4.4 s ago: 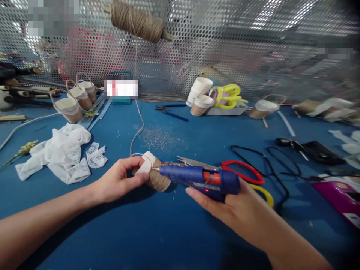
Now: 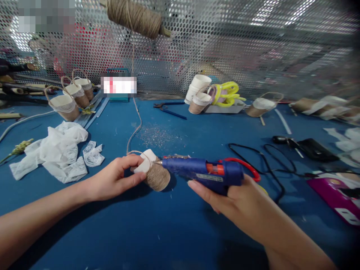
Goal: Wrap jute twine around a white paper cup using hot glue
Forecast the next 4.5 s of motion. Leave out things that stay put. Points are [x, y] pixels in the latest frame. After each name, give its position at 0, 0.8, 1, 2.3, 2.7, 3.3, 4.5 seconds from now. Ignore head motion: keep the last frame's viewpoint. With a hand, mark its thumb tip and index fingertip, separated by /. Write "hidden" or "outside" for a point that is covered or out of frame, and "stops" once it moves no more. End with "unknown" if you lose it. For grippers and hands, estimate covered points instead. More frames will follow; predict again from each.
blue hot glue gun: hidden [205, 169] [206, 170] [208, 172] hidden hidden [200, 145]

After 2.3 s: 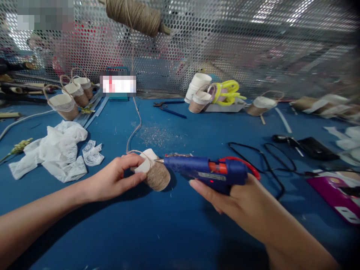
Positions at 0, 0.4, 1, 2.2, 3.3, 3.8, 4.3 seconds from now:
twine-wrapped white paper cup: [154, 171] [154, 171] [154, 171] [154, 171] [157, 187] [159, 188] [162, 188]
blue hot glue gun: [208, 171] hidden hidden [200, 144] [183, 136] stops
jute twine strand: [138, 125] [138, 125] [138, 125] [138, 125] [136, 130] [140, 136] [144, 137]
left hand: [145, 173]/[149, 176] [146, 172]/[148, 175] [145, 172]/[149, 174] [145, 173]/[147, 175] [147, 182]/[150, 183] [150, 185]/[148, 188] [151, 188]/[153, 189]

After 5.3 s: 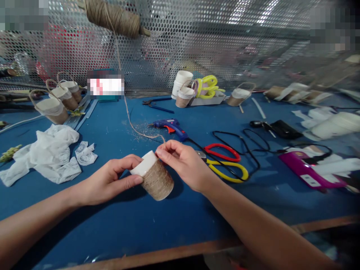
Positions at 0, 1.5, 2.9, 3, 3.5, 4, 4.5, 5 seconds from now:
twine-wrapped white paper cup: [154, 176] [153, 172] [152, 176] [151, 176] [151, 174] [151, 175] [147, 173] [145, 171]
jute twine strand: [136, 130] [131, 130] stops
left hand: [141, 178]/[145, 181] [141, 175]/[144, 177] [149, 183]/[148, 182] [149, 183]/[146, 182] [147, 182]/[143, 183] [148, 184]/[148, 181] [148, 179]/[144, 181] [145, 176]/[145, 181]
right hand: [156, 151]/[160, 156] [156, 146]/[158, 157] [152, 156]/[155, 161] [153, 156]/[156, 162] [154, 155]/[157, 160] [150, 157]/[155, 161] [148, 163]/[153, 167] [144, 168]/[149, 170]

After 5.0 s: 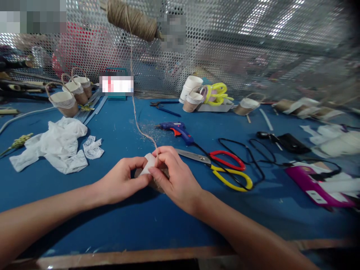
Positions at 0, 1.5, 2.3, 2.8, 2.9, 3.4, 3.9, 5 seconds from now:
blue hot glue gun: [178, 130] [202, 139] [201, 162] [201, 162] [202, 160] [201, 160] [201, 160] [201, 166]
left hand: [152, 175]/[151, 180] [150, 169]/[148, 176] [150, 168]/[150, 174] [149, 168]/[150, 173] [149, 169]/[150, 174] [148, 168]/[148, 174] [149, 168]/[150, 173] [149, 169]/[151, 171]
right hand: [151, 167]/[156, 169] [192, 154]/[189, 157] [191, 177]/[202, 186] [192, 177]/[203, 188] [191, 173]/[203, 184] [191, 173]/[202, 184] [192, 175]/[197, 182] [191, 182]/[200, 192]

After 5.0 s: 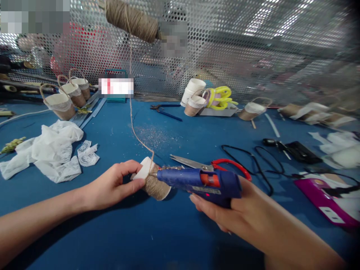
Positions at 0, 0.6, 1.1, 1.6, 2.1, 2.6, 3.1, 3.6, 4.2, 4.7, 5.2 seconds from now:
blue hot glue gun: [203, 182] [205, 178] [206, 175] [206, 172] [205, 172] [206, 172] [207, 175] [206, 175] [206, 179] [203, 185] [205, 182]
right hand: [191, 198]/[200, 210] [192, 192]/[200, 201] [192, 190]/[203, 200] [193, 187]/[207, 201] [193, 185]/[209, 201] [193, 186]/[206, 199] [193, 190]/[202, 195] [193, 187]/[205, 198] [193, 193]/[193, 195] [191, 199]/[200, 210] [191, 196]/[201, 208]

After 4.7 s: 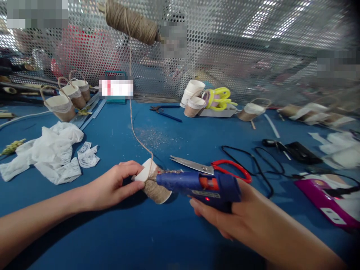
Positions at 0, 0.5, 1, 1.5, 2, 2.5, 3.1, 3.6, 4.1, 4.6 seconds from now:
twine-wrapped white paper cup: [154, 183] [155, 183] [154, 183] [154, 182] [156, 186] [157, 187] [156, 186] [157, 191] [159, 194] [160, 192]
blue hot glue gun: [202, 186] [205, 183] [205, 172] [200, 168] [195, 135] [170, 131] [175, 138] stops
jute twine strand: [134, 133] [134, 133] [134, 133] [134, 133] [134, 133] [134, 133] [137, 132] [144, 131] [144, 134] [139, 133]
left hand: [144, 182]/[146, 185] [144, 183]/[146, 186] [144, 183]/[147, 185] [142, 182]/[146, 184] [144, 188]/[146, 190] [143, 189]/[143, 194] [144, 187]/[144, 191] [145, 189]/[149, 190] [144, 194]/[149, 198] [143, 193]/[149, 199]
right hand: [190, 201]/[200, 211] [191, 197]/[201, 209] [192, 187]/[205, 197] [192, 182]/[202, 196] [189, 143]/[193, 146] [171, 134]/[175, 137] [154, 159]/[153, 158] [167, 163]/[169, 162] [164, 166]/[166, 166] [163, 164]/[164, 172]

